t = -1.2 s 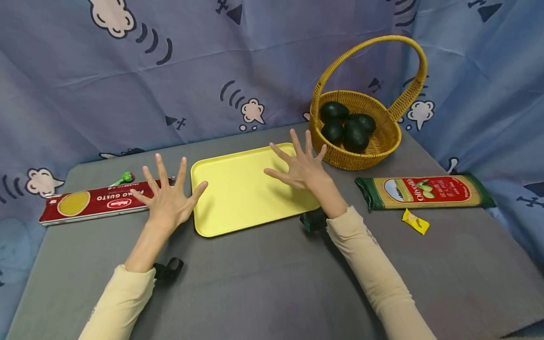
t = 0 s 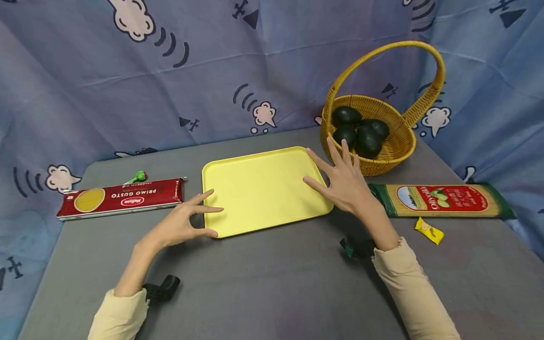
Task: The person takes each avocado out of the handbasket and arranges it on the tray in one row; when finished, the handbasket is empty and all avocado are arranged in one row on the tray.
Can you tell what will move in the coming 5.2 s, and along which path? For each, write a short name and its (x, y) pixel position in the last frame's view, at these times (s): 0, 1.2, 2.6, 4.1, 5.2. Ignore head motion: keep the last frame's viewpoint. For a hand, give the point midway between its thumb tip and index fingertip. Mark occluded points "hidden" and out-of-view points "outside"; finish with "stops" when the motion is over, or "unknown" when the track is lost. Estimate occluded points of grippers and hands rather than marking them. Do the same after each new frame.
dark green avocado: (368, 143) (368, 143) (363, 143) (377, 135) (330, 152)

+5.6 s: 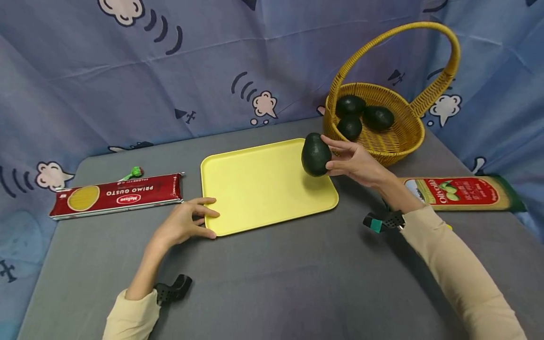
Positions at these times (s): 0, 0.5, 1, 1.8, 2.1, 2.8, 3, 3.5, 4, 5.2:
dark green avocado: (315, 155) (298, 158) (280, 158) (243, 156) (226, 158) (207, 160) stops
right hand: (332, 150) (312, 152) (294, 153) (257, 150) (239, 153) (219, 153) (220, 153) (233, 150) (274, 143) (382, 114)

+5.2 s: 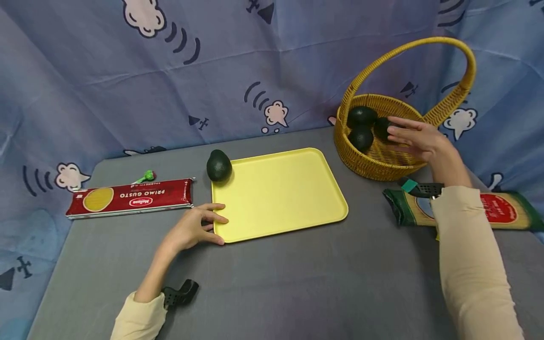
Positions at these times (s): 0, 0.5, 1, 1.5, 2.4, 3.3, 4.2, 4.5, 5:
dark green avocado: (360, 139) (360, 139) (360, 139) (363, 139) (367, 140) (372, 141) (349, 151) (324, 154) (286, 160)
right hand: (395, 124) (381, 124) (372, 131) (376, 131) (381, 132) (386, 134) (363, 146) (338, 149) (299, 155)

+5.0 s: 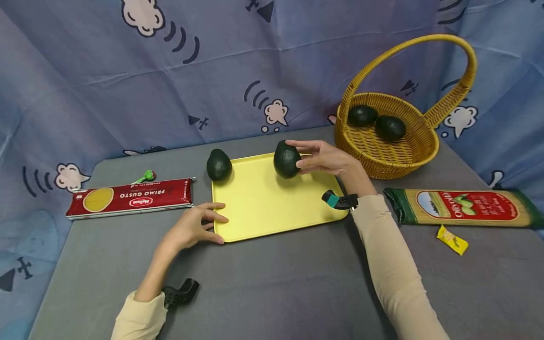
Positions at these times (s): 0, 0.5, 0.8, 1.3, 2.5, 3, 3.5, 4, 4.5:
dark green avocado: (286, 160) (271, 160) (264, 159) (252, 157) (246, 157) stops
right hand: (300, 155) (283, 156) (276, 154) (265, 153) (261, 153) (259, 154) (263, 152) (282, 150) (314, 155)

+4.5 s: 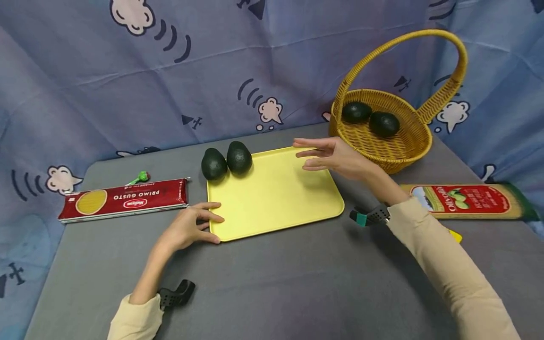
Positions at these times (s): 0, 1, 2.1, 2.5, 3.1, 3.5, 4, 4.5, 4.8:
dark green avocado: (384, 124) (384, 124) (382, 127) (381, 125) (379, 127) (376, 122) (368, 124) (314, 142) (284, 153)
right hand: (308, 152) (400, 115) (395, 114) (392, 116) (390, 118) (390, 115) (384, 123) (330, 143) (297, 153)

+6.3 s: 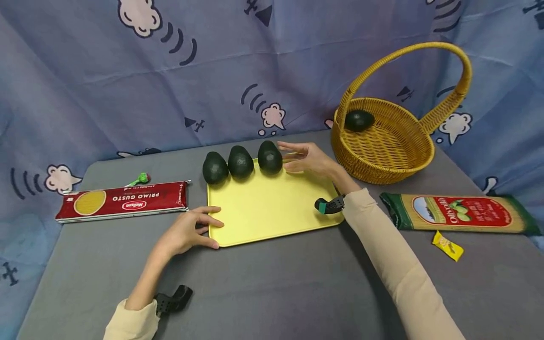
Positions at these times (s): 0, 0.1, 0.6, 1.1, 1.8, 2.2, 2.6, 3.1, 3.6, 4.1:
right hand: (291, 155) (292, 155) (282, 156) (284, 156) (283, 156) (286, 155) (320, 154) (385, 122) (378, 113) (371, 113)

